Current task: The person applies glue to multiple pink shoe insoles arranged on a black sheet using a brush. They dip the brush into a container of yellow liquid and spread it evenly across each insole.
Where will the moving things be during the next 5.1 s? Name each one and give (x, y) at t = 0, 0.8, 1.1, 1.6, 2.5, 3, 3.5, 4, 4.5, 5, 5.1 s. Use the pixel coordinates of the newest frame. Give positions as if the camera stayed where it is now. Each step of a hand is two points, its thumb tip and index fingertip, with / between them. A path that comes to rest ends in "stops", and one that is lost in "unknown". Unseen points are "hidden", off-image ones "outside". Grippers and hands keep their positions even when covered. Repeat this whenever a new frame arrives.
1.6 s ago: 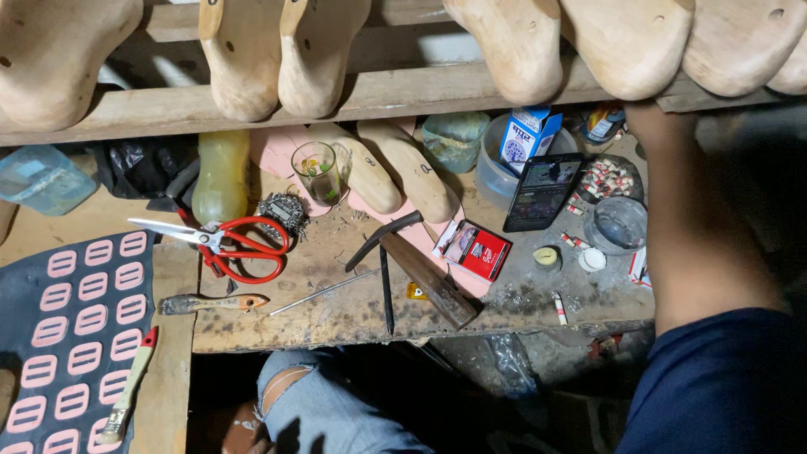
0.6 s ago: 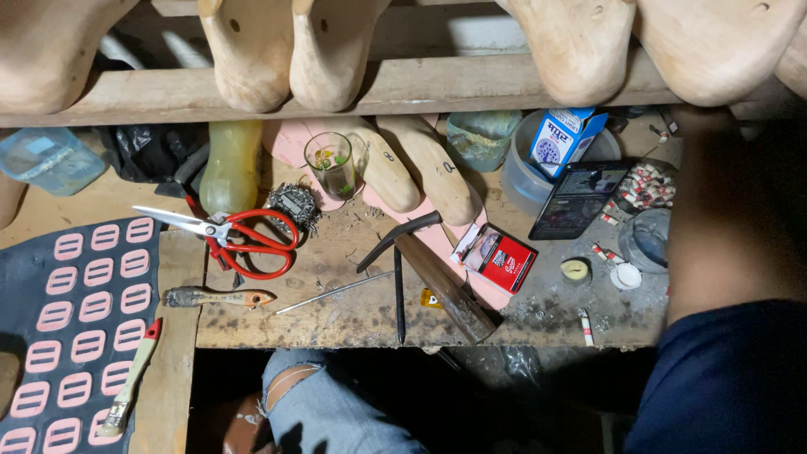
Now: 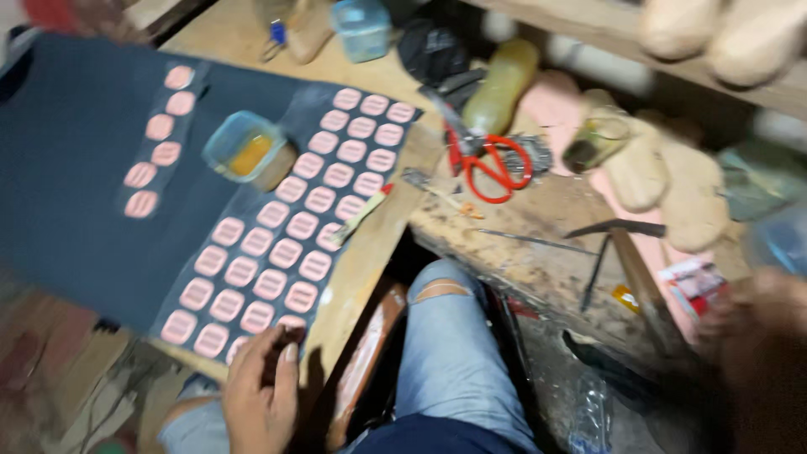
cream glue brush with red handle tip: (362, 213) (370, 200) (261, 136) (252, 118) (313, 223) (317, 223) (374, 265) (355, 245) (326, 237) (248, 138) (237, 111)
left hand: (289, 354)/(277, 335) (230, 354)/(199, 334) (214, 287)/(184, 263) (232, 265)/(174, 235) (187, 262)/(183, 245) stops
right hand: (722, 278)/(724, 269) (364, 180)/(379, 177) (280, 133)/(286, 133) (274, 107)/(287, 113) (323, 227)/(327, 219) (323, 229)/(329, 216) (371, 257)/(390, 266) (359, 249)/(369, 246) (330, 241)/(344, 232) (255, 132)/(267, 117) (249, 114)/(265, 102)

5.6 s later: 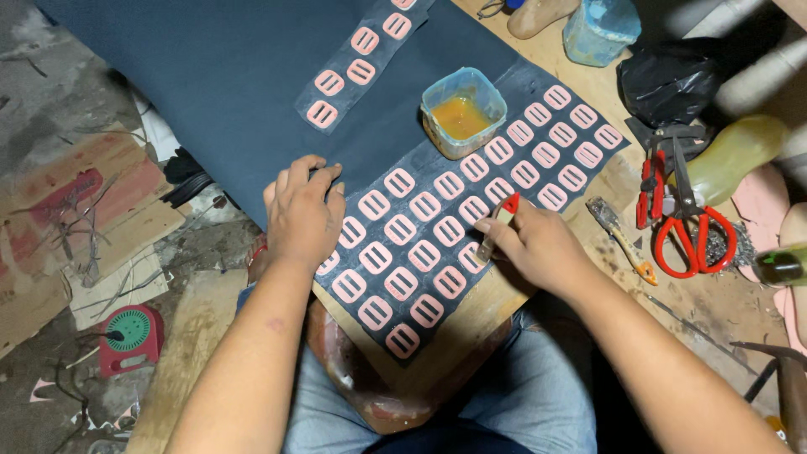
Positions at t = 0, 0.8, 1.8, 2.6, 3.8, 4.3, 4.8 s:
cream glue brush with red handle tip: (498, 227) (517, 281) (487, 231) (532, 270) (510, 246) (504, 289) (510, 277)
right hand: (486, 223)/(494, 219) (513, 289)/(506, 281) (475, 244)/(482, 233) (522, 279)/(521, 265) (493, 256)/(494, 250) (495, 296)/(489, 286) (502, 291)/(498, 279)

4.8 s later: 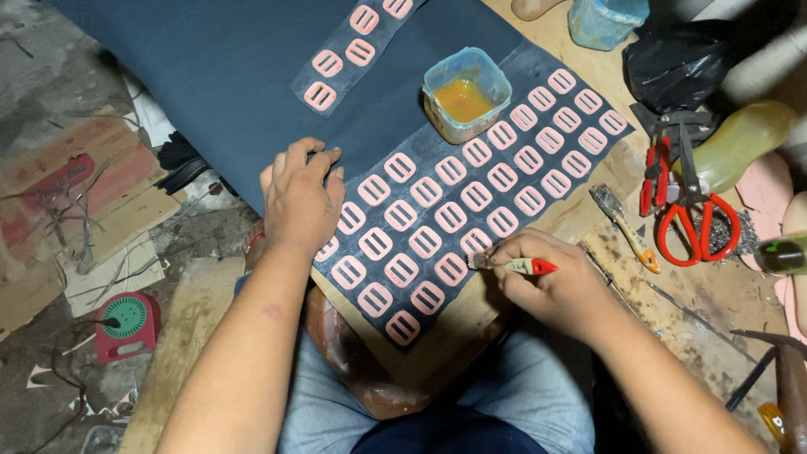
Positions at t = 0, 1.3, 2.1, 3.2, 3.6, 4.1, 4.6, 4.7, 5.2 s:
cream glue brush with red handle tip: (512, 265) (444, 291) (552, 116) (544, 187) (521, 187) (555, 191) (543, 228) (552, 204) (479, 72)
right hand: (503, 279)/(500, 267) (436, 296)/(435, 284) (519, 130)/(520, 125) (530, 195)/(528, 186) (507, 199)/(504, 198) (533, 199)/(546, 203) (529, 219)/(535, 229) (529, 203)/(533, 202) (468, 73)/(487, 59)

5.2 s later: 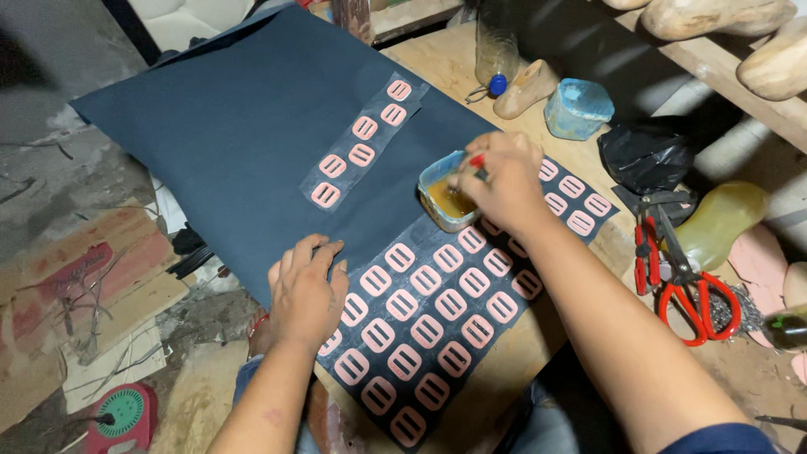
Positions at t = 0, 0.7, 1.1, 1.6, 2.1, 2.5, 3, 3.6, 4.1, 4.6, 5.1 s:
cream glue brush with red handle tip: (467, 173) (538, 287) (525, 294) (544, 316) (542, 331) (542, 312) (510, 294) (521, 351) (541, 352) (548, 325) (543, 316)
right hand: (458, 174)/(473, 162) (523, 293)/(527, 286) (509, 299)/(517, 292) (530, 322)/(527, 313) (527, 335)/(519, 325) (531, 320)/(526, 311) (494, 297)/(501, 298) (509, 357)/(505, 334) (531, 350)/(527, 336) (534, 332)/(527, 320) (531, 322)/(523, 308)

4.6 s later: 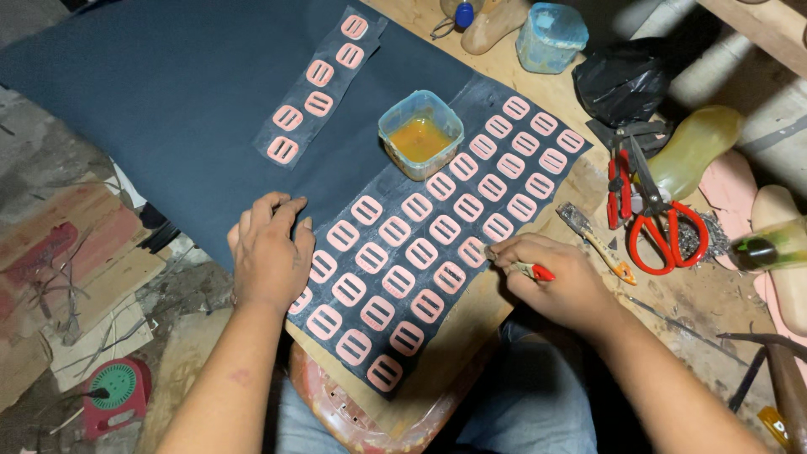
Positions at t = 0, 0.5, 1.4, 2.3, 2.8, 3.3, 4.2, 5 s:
cream glue brush with red handle tip: (521, 266) (516, 258) (495, 222) (527, 221) (509, 214) (499, 185) (475, 113) (549, 171)
right hand: (507, 275)/(500, 264) (505, 266)/(497, 252) (488, 240)/(481, 221) (501, 228)/(499, 225) (492, 222)/(509, 210) (475, 391)/(444, 376) (452, 131)/(456, 124) (533, 171)/(534, 172)

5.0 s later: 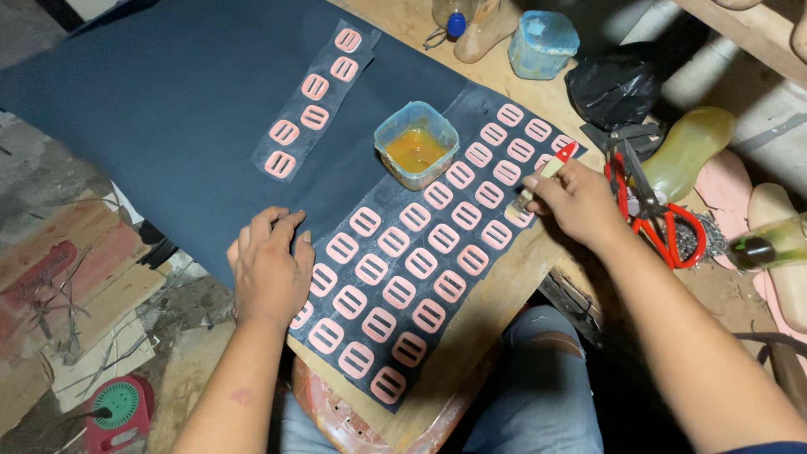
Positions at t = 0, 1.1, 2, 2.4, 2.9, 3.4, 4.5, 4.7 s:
cream glue brush with red handle tip: (545, 177) (532, 181) (568, 213) (531, 192) (545, 227) (548, 225) (546, 174) (532, 179)
right hand: (529, 177)/(530, 177) (524, 187)/(536, 181) (552, 223)/(553, 214) (520, 206)/(515, 200) (542, 240)/(530, 230) (541, 230)/(542, 219) (529, 187)/(531, 173) (522, 191)/(524, 180)

